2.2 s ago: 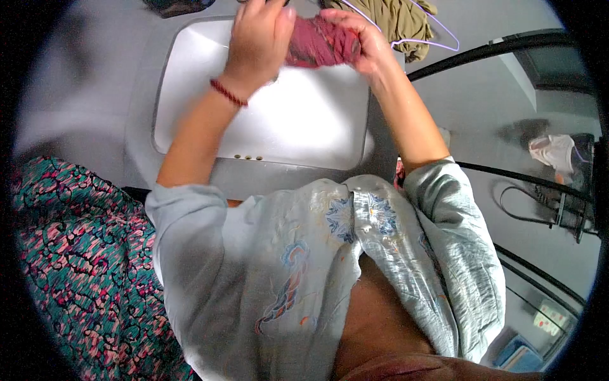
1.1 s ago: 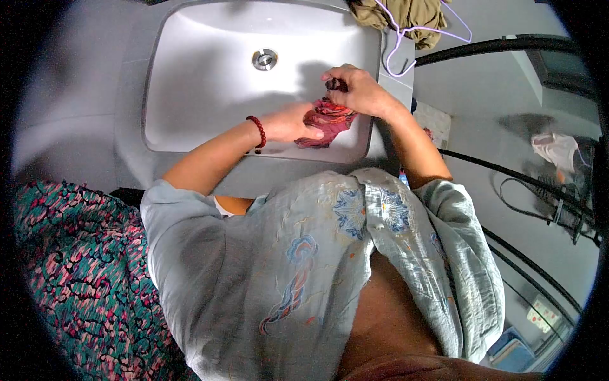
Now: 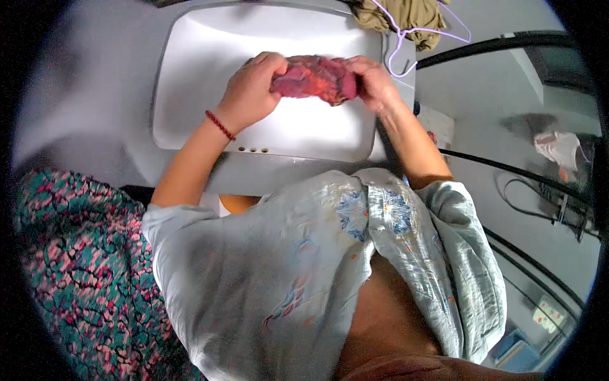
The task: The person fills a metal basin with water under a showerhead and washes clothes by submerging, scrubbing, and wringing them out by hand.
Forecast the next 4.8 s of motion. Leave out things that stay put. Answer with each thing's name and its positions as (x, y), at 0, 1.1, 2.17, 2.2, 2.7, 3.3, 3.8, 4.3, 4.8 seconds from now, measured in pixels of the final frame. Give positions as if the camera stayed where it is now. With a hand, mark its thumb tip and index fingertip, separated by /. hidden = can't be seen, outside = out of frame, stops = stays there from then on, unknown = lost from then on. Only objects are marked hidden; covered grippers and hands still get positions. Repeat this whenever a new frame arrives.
maroon patterned cloth: (314, 79) (324, 97) stops
olive green garment: (403, 18) (403, 18) (431, 5) (439, 7) (338, 50) (314, 51) (301, 48) (306, 57) (306, 57)
lilac clothes hanger: (417, 25) outside (472, 48) (475, 50) (460, 56) (415, 32) (383, 11) (411, 28) (404, 37)
left hand: (272, 88)/(274, 73) (369, 28)/(356, 13) outside outside (264, 52)/(281, 37) (374, 100)/(381, 74) (326, 100)/(324, 77) (383, 124)/(386, 106) (434, 179)/(440, 170)
right hand: (347, 61)/(343, 63) (403, 39)/(404, 26) (456, 74)/(450, 85) (458, 76)/(452, 85) (451, 71)/(444, 80) (409, 51)/(413, 58) (379, 27)/(380, 26) (414, 75)/(415, 73) (459, 166)/(456, 163)

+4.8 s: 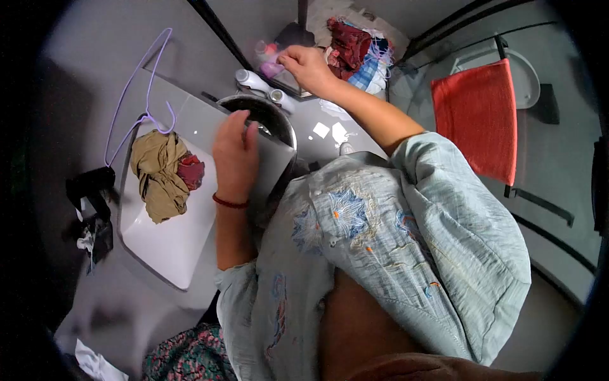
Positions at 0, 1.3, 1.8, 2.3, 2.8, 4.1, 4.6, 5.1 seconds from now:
stainless steel basin: (264, 119) (258, 131) (324, 136) (364, 107) (376, 110) (367, 124) (355, 109) (351, 102)
left hand: (252, 125)/(245, 113) (273, 179)/(275, 178) (328, 189)/(329, 186) (353, 154)/(352, 152) (324, 150)/(333, 152) (335, 147)/(332, 144) (316, 140)/(311, 143) (302, 127)/(303, 129)
right hand: (281, 58)/(281, 58) (359, 121)/(357, 127) (379, 107)/(380, 118) (410, 118)/(409, 120) (422, 131)/(423, 131) (397, 151)/(395, 149) (378, 131)/(378, 132) (379, 138)/(379, 137)

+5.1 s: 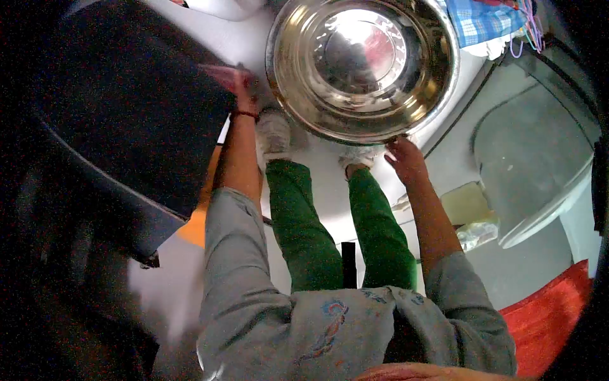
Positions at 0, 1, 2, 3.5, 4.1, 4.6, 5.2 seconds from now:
stainless steel basin: (362, 59) (362, 59) (362, 59) (384, 60) (505, 162) (558, 299) hidden
pink spray bottle with green nozzle: (223, 77) (281, 112) (72, 288) (35, 230) stops
left hand: (238, 72)/(246, 70) (277, 135)/(282, 124) (87, 268)/(85, 249) (302, 94)/(290, 86) (332, 182)/(323, 154) outside/(411, 379) unknown
right hand: (393, 149)/(392, 142) (285, 137)/(291, 98) unknown

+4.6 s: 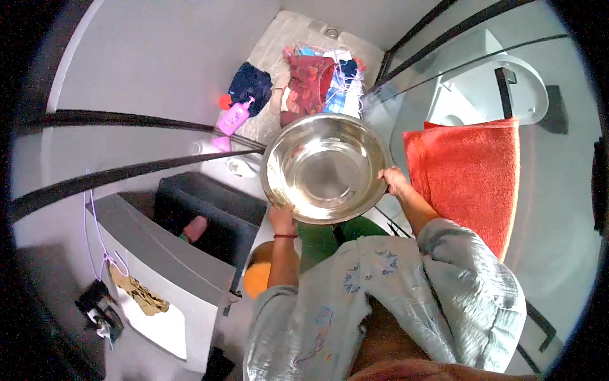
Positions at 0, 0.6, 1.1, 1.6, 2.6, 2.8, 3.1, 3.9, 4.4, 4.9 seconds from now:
stainless steel basin: (326, 169) (316, 120) (303, 99) (287, 85) (261, 93) (269, 90) (275, 84) (260, 99) (262, 89) (280, 53)
bundle of clothes on hangers: (322, 84) (322, 84) (322, 84) (322, 84) (322, 84) (322, 92) (326, 90) (313, 87) (313, 88) (337, 77)
left hand: (293, 206)/(289, 199) (281, 160)/(283, 157) (287, 152)/(286, 143) (260, 134)/(259, 125) (257, 120)/(259, 120) (260, 116)/(262, 117) (264, 113)/(264, 113) (250, 136)/(251, 135) (260, 120)/(264, 120) (263, 85)/(268, 86)
right hand: (377, 180)/(378, 172) (377, 130)/(381, 129) (365, 84)/(364, 84) (343, 72)/(340, 81) (341, 98)/(338, 101) (338, 85)/(340, 91) (332, 90)/(337, 92) (302, 84)/(313, 73) (298, 82)/(306, 77) (302, 87)/(302, 89)

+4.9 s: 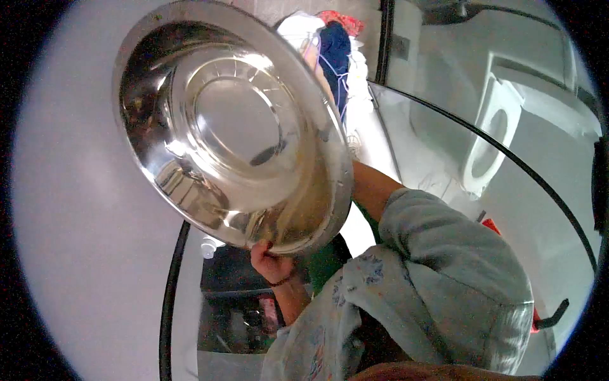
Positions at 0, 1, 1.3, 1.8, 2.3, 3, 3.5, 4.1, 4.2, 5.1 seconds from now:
stainless steel basin: (233, 129) (200, 128) (163, 155) (295, 113) (357, 115) (343, 42) (335, 41) (316, 51) (319, 52) (303, 23)
bundle of clothes on hangers: (319, 52) (284, 163) (260, 154) (258, 193) (233, 138) stops
red floral garment: (341, 21) (341, 21) (341, 21) (341, 21) (341, 21) (341, 21) (290, 63) (271, 96) (272, 98) (253, 88)
left hand: (262, 243)/(263, 225) (280, 308)/(261, 279) (296, 328)/(284, 307) (306, 264)/(293, 252) (316, 157)/(314, 155) (315, 73)/(306, 64) (324, 65)/(311, 53) (266, 123)/(260, 126) (265, 124)/(260, 125) (366, 58)/(363, 25)
right hand: (292, 142)/(290, 136) (267, 215)/(253, 203) (294, 269)/(287, 270) (351, 157)/(331, 158) (427, 123)/(394, 120) (362, 66)/(355, 66) (347, 54)/(339, 55) (323, 61)/(322, 58) (326, 62)/(325, 60) (425, 3)/outside

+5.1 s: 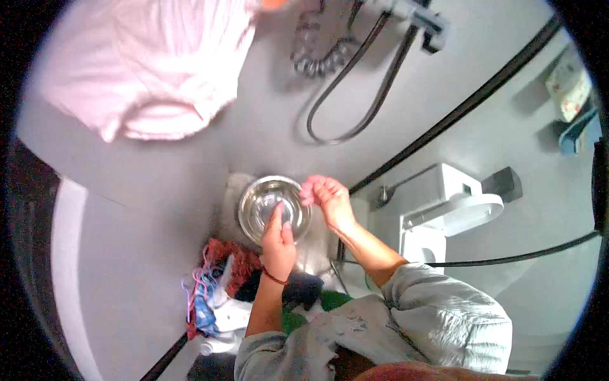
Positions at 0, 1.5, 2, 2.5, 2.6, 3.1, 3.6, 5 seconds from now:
left hand: (286, 226)/(282, 207) (293, 310)/(292, 308) (309, 353)/(310, 350) (307, 323)/(304, 320) (305, 321)/(302, 318) (321, 339)/(317, 335) (308, 349)/(306, 348) outside
right hand: (316, 185)/(310, 182) (327, 285)/(330, 280) (354, 315)/(357, 310) (378, 160)/(373, 168) (430, 108)/(420, 116) (349, 288)/(345, 289) (378, 282)/(378, 280) (366, 368)/(365, 365)

